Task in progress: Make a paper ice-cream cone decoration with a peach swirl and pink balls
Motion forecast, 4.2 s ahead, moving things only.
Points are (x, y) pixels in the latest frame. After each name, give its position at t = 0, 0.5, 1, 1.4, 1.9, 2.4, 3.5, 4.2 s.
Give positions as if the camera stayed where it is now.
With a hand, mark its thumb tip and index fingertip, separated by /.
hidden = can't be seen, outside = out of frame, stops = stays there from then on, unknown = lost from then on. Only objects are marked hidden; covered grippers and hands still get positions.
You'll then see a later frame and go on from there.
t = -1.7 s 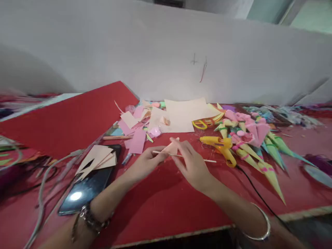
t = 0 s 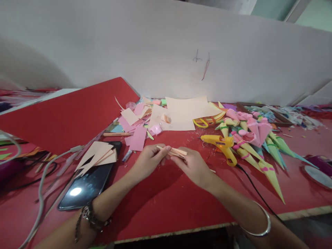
thin wooden stick: (186, 159) (186, 158) (185, 160) (183, 162) (184, 160) (182, 162) (177, 159) (174, 159)
peach paper swirl piece: (176, 152) (176, 151) (176, 153) (177, 153) (176, 153) (174, 157) (174, 157) (171, 159)
left hand: (171, 147)/(168, 161) (171, 152)/(167, 162) (171, 150)/(161, 162) (171, 150)/(166, 167) (168, 148)/(160, 160) (168, 145)/(161, 162) (169, 153)/(160, 160) (170, 157)/(163, 164)
right hand: (171, 157)/(170, 159) (173, 153)/(167, 157) (172, 156)/(167, 159) (172, 157)/(174, 171) (173, 156)/(165, 161) (174, 158)/(169, 158) (171, 160)/(167, 167) (171, 159)/(171, 171)

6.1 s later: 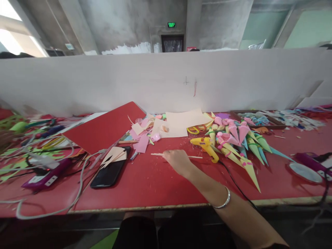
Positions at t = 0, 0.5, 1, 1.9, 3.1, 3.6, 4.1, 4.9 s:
thin wooden stick: (176, 156) (179, 158) (175, 155) (162, 157) (173, 156) (174, 158) (175, 158) (161, 156)
right hand: (167, 156)/(167, 158) (167, 154)/(168, 155) (167, 155)/(167, 157) (162, 159)/(168, 161) (165, 152)/(168, 151) (164, 154)/(167, 152) (163, 156)/(165, 154) (165, 153)/(161, 151)

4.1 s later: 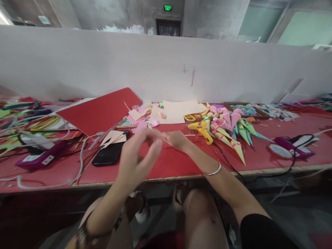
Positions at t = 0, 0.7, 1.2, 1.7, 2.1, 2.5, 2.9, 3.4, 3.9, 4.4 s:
thin wooden stick: (175, 135) (165, 133) (165, 130) (165, 126) stops
peach paper swirl piece: hidden hidden (136, 129) (147, 134) (145, 135) (147, 138) (149, 140) (152, 143) (150, 146) (148, 148)
peach paper swirl piece: (163, 116) (163, 116) (163, 116) (161, 114) (159, 114) (154, 141) (161, 152) (159, 151) (157, 150) (157, 153)
left hand: (158, 139)/(158, 131) (133, 136)/(133, 143) (136, 131)/(141, 132) (144, 134)/(151, 138) (146, 134)/(146, 139) (146, 137)/(148, 139) (148, 139)/(149, 141) (153, 145)/(154, 142) (148, 145)/(150, 136) (146, 145)/(150, 143)
right hand: (161, 138)/(163, 138) (163, 136)/(159, 135) (164, 123)/(162, 125) unknown

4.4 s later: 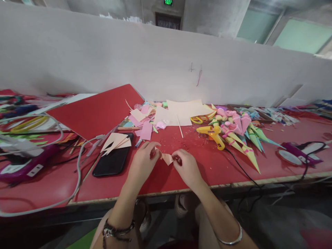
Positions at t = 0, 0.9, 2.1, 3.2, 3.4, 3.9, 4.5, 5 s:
peach paper swirl piece: (158, 154) (163, 153) (174, 157) (177, 156) (178, 156) (177, 153) (179, 155) (174, 152)
peach paper swirl piece: (168, 159) (174, 149) stops
left hand: (156, 150)/(160, 147) (164, 155)/(165, 154) (172, 162)/(176, 150) (172, 160)/(171, 161) (172, 159)/(171, 160) (171, 158)/(169, 160) (172, 158)/(173, 158) (166, 155)/(168, 157)
right hand: (176, 160)/(171, 160) (179, 153)/(176, 155) (181, 154)/(179, 156) (185, 152)/(178, 152) (184, 153)/(179, 152) (185, 151)/(184, 153) (183, 154)/(179, 152) (181, 153)/(180, 154)

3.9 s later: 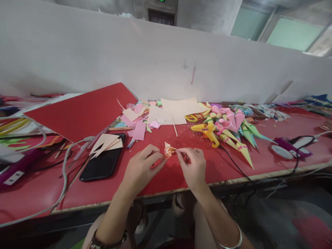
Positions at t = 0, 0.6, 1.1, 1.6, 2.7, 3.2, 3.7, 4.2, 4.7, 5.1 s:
peach paper swirl piece: (168, 154) (170, 156) (165, 152) (153, 147) hidden (152, 147) stops
peach paper swirl piece: (169, 147) (169, 149) (169, 148) (168, 147) (163, 148) (170, 144) (172, 153) (173, 154) (172, 150) (168, 150)
left hand: (164, 159)/(162, 161) (164, 158)/(166, 159) (159, 156)/(161, 157) (151, 152)/(151, 154) (159, 152)/(158, 144) (162, 153)/(161, 139) (167, 156)/(168, 150) (164, 157)/(166, 144) (166, 162)/(167, 147) (165, 156)/(165, 151)
right hand: (178, 151)/(177, 153) (176, 153)/(172, 152) (174, 153)/(173, 154) (170, 158)/(164, 149) (172, 155)/(165, 152) (179, 149)/(178, 147) (172, 155)/(171, 154) (184, 148)/(176, 148) (178, 152)/(177, 158) (176, 154)/(172, 155)

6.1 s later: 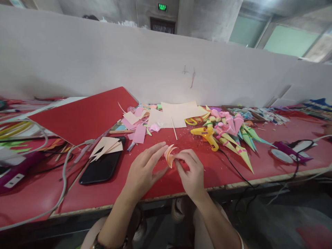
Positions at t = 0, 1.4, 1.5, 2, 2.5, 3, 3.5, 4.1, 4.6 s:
peach paper swirl piece: (152, 150) (152, 150) (152, 150) (153, 151) (155, 151) (165, 151) (159, 149) (151, 147) (153, 149)
peach paper swirl piece: (170, 156) (177, 150) (178, 152) (176, 156) stops
yellow hot glue gun: (206, 135) (206, 135) (206, 135) (206, 135) (206, 135) (206, 134) (212, 128) (186, 141) (185, 142)
left hand: (166, 163)/(169, 147) (155, 155)/(155, 154) (152, 152)/(150, 147) (153, 154)/(149, 155) (152, 156)/(151, 160) (162, 159)/(161, 162) (151, 157)/(155, 158) (144, 155)/(148, 152) (146, 155)/(150, 154)
right hand: (178, 159)/(172, 159) (181, 156)/(181, 157) (181, 157)/(180, 158) (179, 159)/(179, 162) (178, 157)/(179, 161) (209, 142)/(215, 137) (213, 137)/(214, 135) (182, 153)/(189, 142) (186, 152)/(189, 144)

